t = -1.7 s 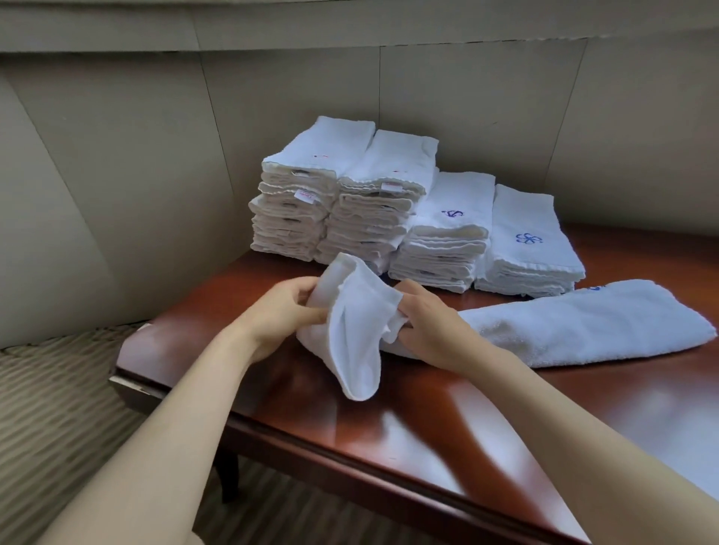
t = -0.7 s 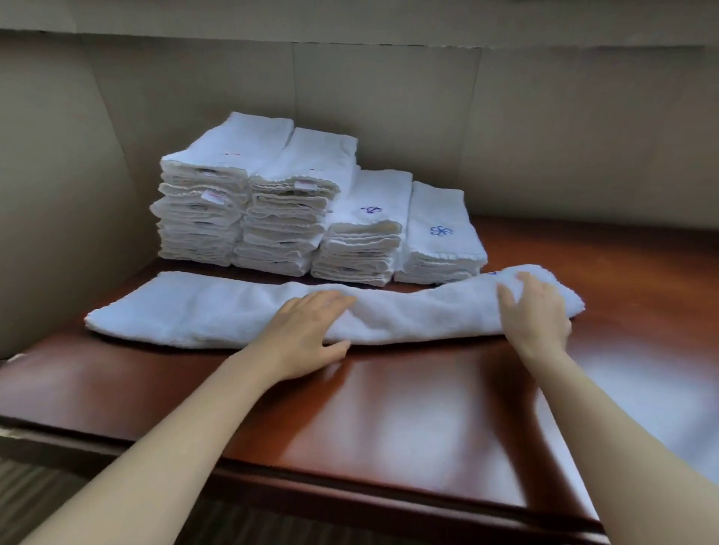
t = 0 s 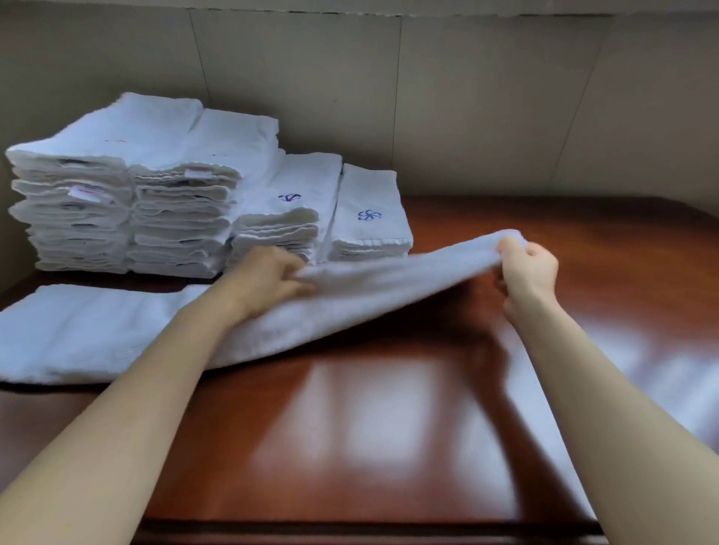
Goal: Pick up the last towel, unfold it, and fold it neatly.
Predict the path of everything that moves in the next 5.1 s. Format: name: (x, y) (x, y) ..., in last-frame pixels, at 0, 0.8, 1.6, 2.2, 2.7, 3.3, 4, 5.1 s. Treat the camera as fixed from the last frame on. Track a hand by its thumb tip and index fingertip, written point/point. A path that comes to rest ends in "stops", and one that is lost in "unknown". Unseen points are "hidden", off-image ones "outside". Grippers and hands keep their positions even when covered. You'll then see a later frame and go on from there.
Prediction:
white towel with blue logo: (247, 315) (276, 353) (285, 357) (290, 370) (218, 402) (236, 403) (255, 400) (172, 422)
left hand: (316, 289)/(303, 284) (368, 358)/(361, 358) (370, 341)/(348, 323) (107, 398)/(112, 369) outside/(24, 439) outside outside (333, 360)/(331, 355)
right hand: (493, 248)/(496, 254) (490, 313)/(475, 294) (493, 303)/(480, 311) (207, 339)/(199, 351) (26, 424)/(77, 410) (44, 315)/(51, 289) (50, 367)/(82, 311) (426, 409)/(467, 447)

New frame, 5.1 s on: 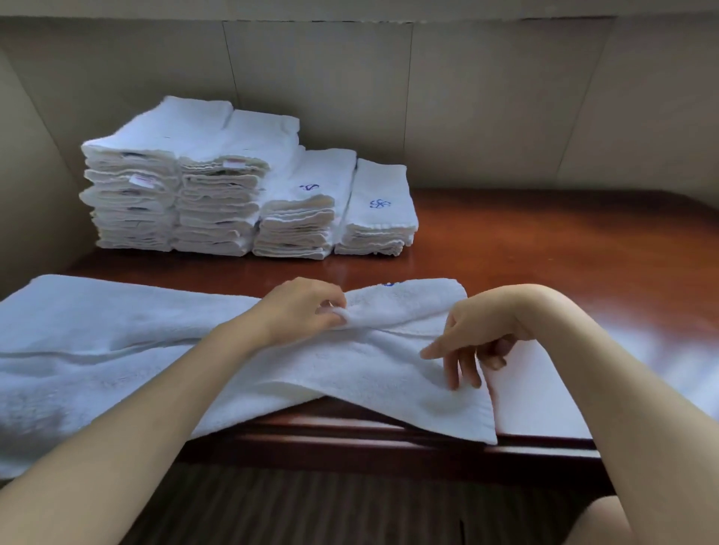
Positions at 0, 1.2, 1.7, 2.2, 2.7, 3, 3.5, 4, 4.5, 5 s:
white towel with blue logo: (219, 354) (273, 354) (270, 353) (270, 352) (270, 353) (269, 357) (275, 352) (243, 349) (236, 346) (268, 348)
left hand: (345, 317)/(344, 314) (406, 298)/(403, 273) (408, 291)/(407, 269) (410, 291)/(410, 270) (420, 295)/(416, 269) (310, 301)/(312, 274) (75, 301)/(60, 289) (28, 286)/(29, 280) (22, 279)/(22, 263) (138, 280)/(120, 265)
right hand: (420, 353)/(452, 381) (485, 260)/(488, 265) (488, 264)/(486, 275) (497, 257)/(495, 273) (477, 277)/(477, 268) (356, 269)/(345, 262) (170, 293)/(161, 287) (150, 272)/(152, 271) (157, 262)/(154, 252) (208, 277)/(218, 264)

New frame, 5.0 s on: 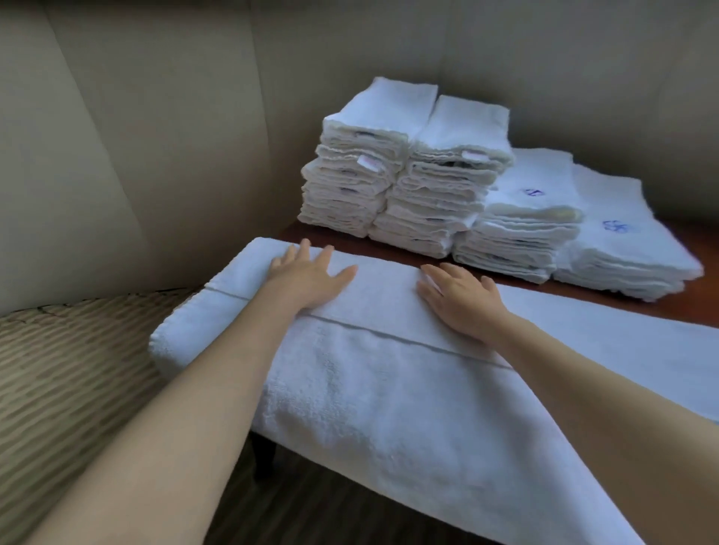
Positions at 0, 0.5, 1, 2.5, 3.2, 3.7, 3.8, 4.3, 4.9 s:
white towel with blue logo: (472, 376) (476, 384) (477, 387) (484, 361) (458, 316) (455, 317) (457, 317) (452, 316) (521, 333)
left hand: (353, 267)/(330, 245) (539, 327)/(527, 294) (549, 327)/(530, 296) (197, 260)/(201, 248) (259, 244)/(261, 243) (305, 243)/(313, 229) (283, 245)/(281, 233) (230, 263)/(244, 263) (467, 299)/(475, 273)
right hand: (420, 278)/(423, 263) (674, 348)/(667, 331) outside (356, 313)/(355, 326) (363, 250)/(380, 265) (362, 250)/(367, 262) (359, 244)/(354, 246) (352, 239)/(345, 247) (533, 343)/(537, 319)

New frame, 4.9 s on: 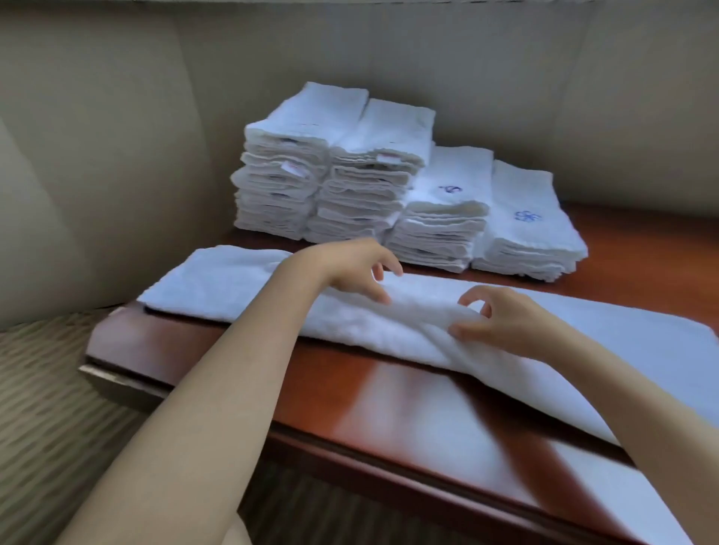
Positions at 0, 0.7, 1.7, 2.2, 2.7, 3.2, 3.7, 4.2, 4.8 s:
white towel with blue logo: (433, 320) (414, 305) (448, 319) (452, 320) (446, 318) (451, 318) (456, 320) (452, 317) (442, 317)
left hand: (382, 293)/(392, 269) (426, 257)/(423, 258) (562, 291)/(559, 295) (570, 291)/(561, 293) (567, 282)/(548, 288) (560, 278)/(547, 287) (562, 279)/(552, 292) (566, 283)/(550, 290) (506, 307)/(476, 301)
right hand: (441, 328)/(448, 306) (598, 270)/(585, 269) (693, 352)/(685, 356) outside/(712, 310) outside outside outside outside (540, 300)/(522, 282)

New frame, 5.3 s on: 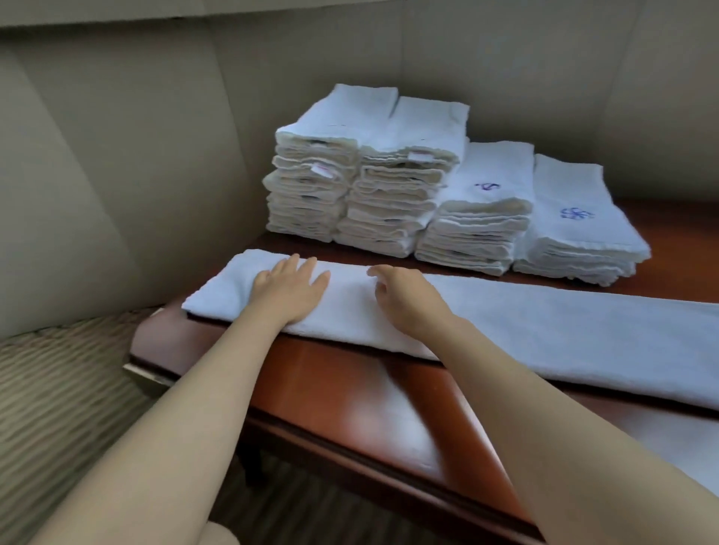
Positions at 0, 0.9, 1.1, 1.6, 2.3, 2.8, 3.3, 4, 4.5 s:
white towel with blue logo: (461, 320) (440, 320) (437, 319) (466, 321) (473, 323) (461, 318) (469, 319) (442, 315) (440, 316)
left hand: (323, 273)/(311, 256) (213, 242)/(221, 244) (213, 255)/(218, 252) (445, 273)/(448, 265) (523, 284)/(523, 280) (574, 282)/(570, 280) (535, 274)/(533, 279) (253, 271)/(244, 268) (220, 285)/(197, 297)
right hand: (384, 280)/(370, 263) (375, 259)/(368, 261) (377, 262)/(366, 263) (499, 285)/(492, 288) (553, 280)/(543, 283) (673, 293)/(658, 291) (591, 274)/(567, 270) (300, 293)/(305, 291) (295, 283)/(298, 292)

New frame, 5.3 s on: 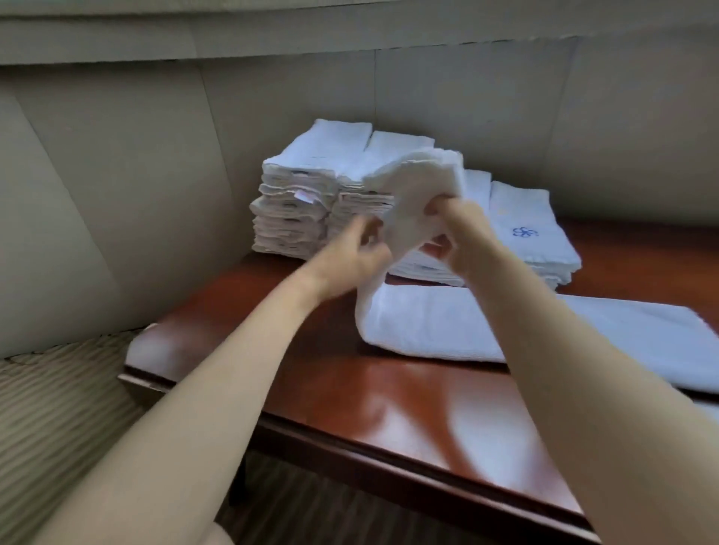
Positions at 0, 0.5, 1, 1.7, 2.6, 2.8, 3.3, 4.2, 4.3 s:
white towel with blue logo: (410, 315) (530, 298) (555, 320) (561, 320) (570, 326) (582, 327) (577, 327) (527, 320) (523, 326)
left hand: (385, 242)/(384, 220) (424, 311)/(457, 274) (431, 316)/(458, 286) (430, 318)/(448, 288) (454, 316)/(448, 310) (451, 299)/(452, 273) (467, 301)/(471, 300) (450, 213)/(434, 186) (429, 208)/(418, 194)
right hand: (419, 215)/(412, 201) (677, 254)/(680, 236) (715, 331)/(716, 330) outside (623, 311)/(601, 292) (514, 319)/(499, 279) (497, 343)/(472, 322) (506, 210)/(534, 162) (453, 274)/(454, 217)

